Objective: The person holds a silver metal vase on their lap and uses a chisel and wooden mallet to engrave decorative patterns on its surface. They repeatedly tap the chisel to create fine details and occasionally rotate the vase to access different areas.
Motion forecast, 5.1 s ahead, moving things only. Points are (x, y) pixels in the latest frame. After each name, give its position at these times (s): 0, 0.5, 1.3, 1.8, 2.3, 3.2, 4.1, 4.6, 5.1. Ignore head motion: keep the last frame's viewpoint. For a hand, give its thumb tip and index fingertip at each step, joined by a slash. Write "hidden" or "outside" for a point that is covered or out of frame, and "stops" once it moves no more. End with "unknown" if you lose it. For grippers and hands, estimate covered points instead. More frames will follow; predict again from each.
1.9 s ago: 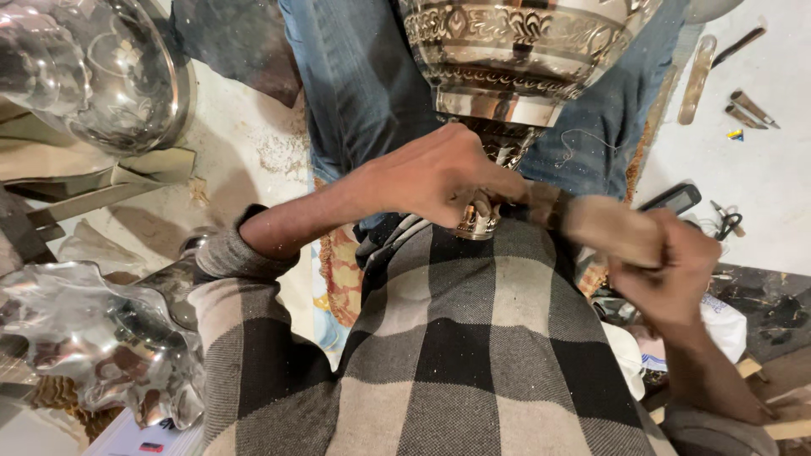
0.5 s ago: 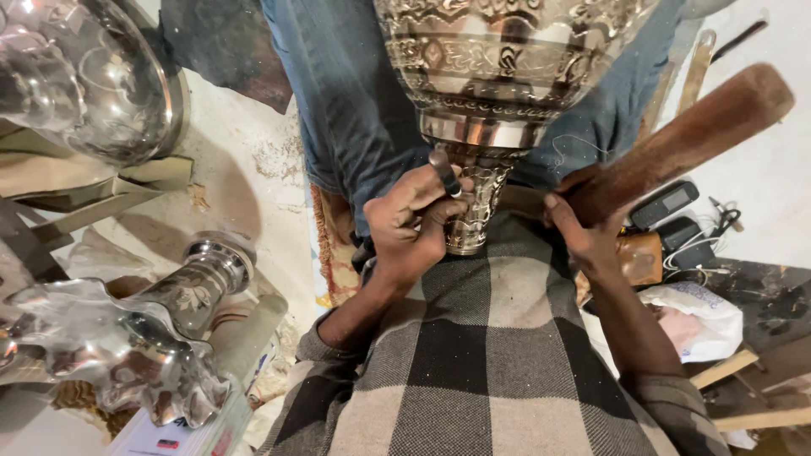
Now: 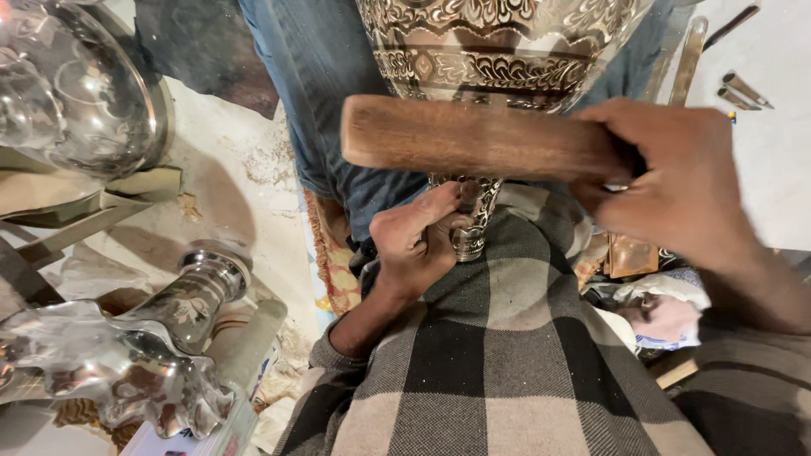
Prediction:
engraved silver metal vase: (492, 79) (491, 70) (492, 72) (491, 84) (492, 86) (494, 85) (497, 71) (501, 82) (508, 81)
wooden stick mallet: (488, 139) (472, 117) (476, 128) (575, 68) (554, 68) (568, 78) (499, 123) (563, 89) (483, 160)
small metal chisel: (466, 193) (472, 190) (474, 192) (477, 189) (481, 190) (487, 191) (472, 191) (466, 181) (468, 202)
right hand: (587, 190)/(575, 136) (617, 184)/(618, 140) (602, 191)/(595, 156) (583, 168)/(598, 154) (594, 172)/(603, 150) (586, 190)/(588, 161) (591, 197)/(593, 174) (576, 187)/(580, 154) (621, 205)/(611, 154)

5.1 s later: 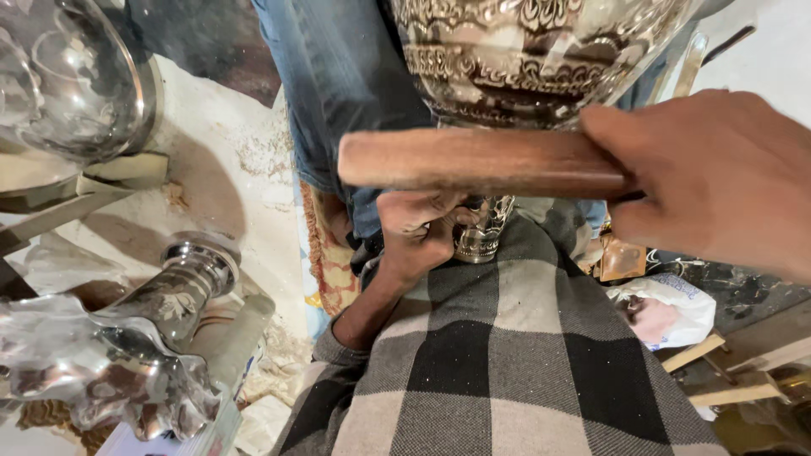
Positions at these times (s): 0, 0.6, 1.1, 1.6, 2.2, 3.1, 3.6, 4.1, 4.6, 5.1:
engraved silver metal vase: (517, 84) (519, 87) (524, 84) (525, 84) (549, 74) (558, 72) (567, 66) stops
wooden stick mallet: (488, 161) (563, 83) (489, 112) (731, 128) (537, 133) (569, 100) (565, 135) (648, 51) (728, 49) (766, 47)
small metal chisel: (470, 203) (481, 185) (486, 184) (474, 171) (506, 183) (512, 176) (516, 180) (538, 162) stops
left hand: (452, 202)/(467, 178) (453, 201)/(473, 181) (453, 207)/(475, 183) (464, 192)/(484, 167) (474, 200)/(505, 170) (481, 195)/(507, 166) (485, 189)/(512, 160) (488, 185)/(517, 160) stops
right hand: (622, 212)/(615, 162) (592, 199)/(599, 157) (618, 215)/(611, 163) (588, 192)/(593, 151) (685, 210)/(672, 167) (697, 211)/(705, 167) (699, 195)/(692, 162) (670, 185)/(676, 146) (728, 200)/(707, 153) (684, 182)/(687, 155)

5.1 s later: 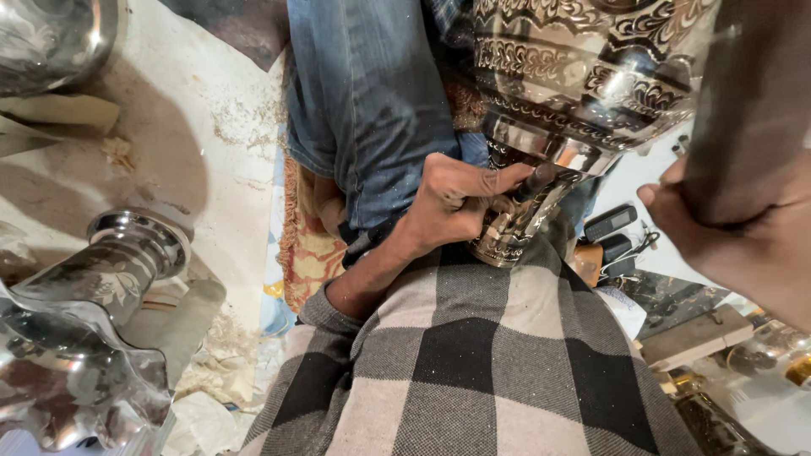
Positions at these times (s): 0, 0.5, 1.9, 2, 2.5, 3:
engraved silver metal vase: (580, 89) (581, 85) (598, 90) (600, 86) (601, 84) (593, 87)
wooden stick mallet: (748, 108) (593, 104) (761, 102) (647, 155) (672, 138) (810, 169)
small metal chisel: (541, 176) (497, 149) (541, 181) (539, 184) (541, 181) (509, 137)
left hand: (486, 192)/(525, 171) (490, 187)/(509, 146) (497, 192)/(530, 180) (500, 191)/(531, 180) (495, 193)/(529, 178) (504, 179)/(509, 139)
right hand: (662, 211)/(668, 188) (658, 226)/(679, 192) (740, 238)/(735, 207) (741, 238)/(739, 207) (743, 232)/(752, 208) (713, 231)/(733, 216)

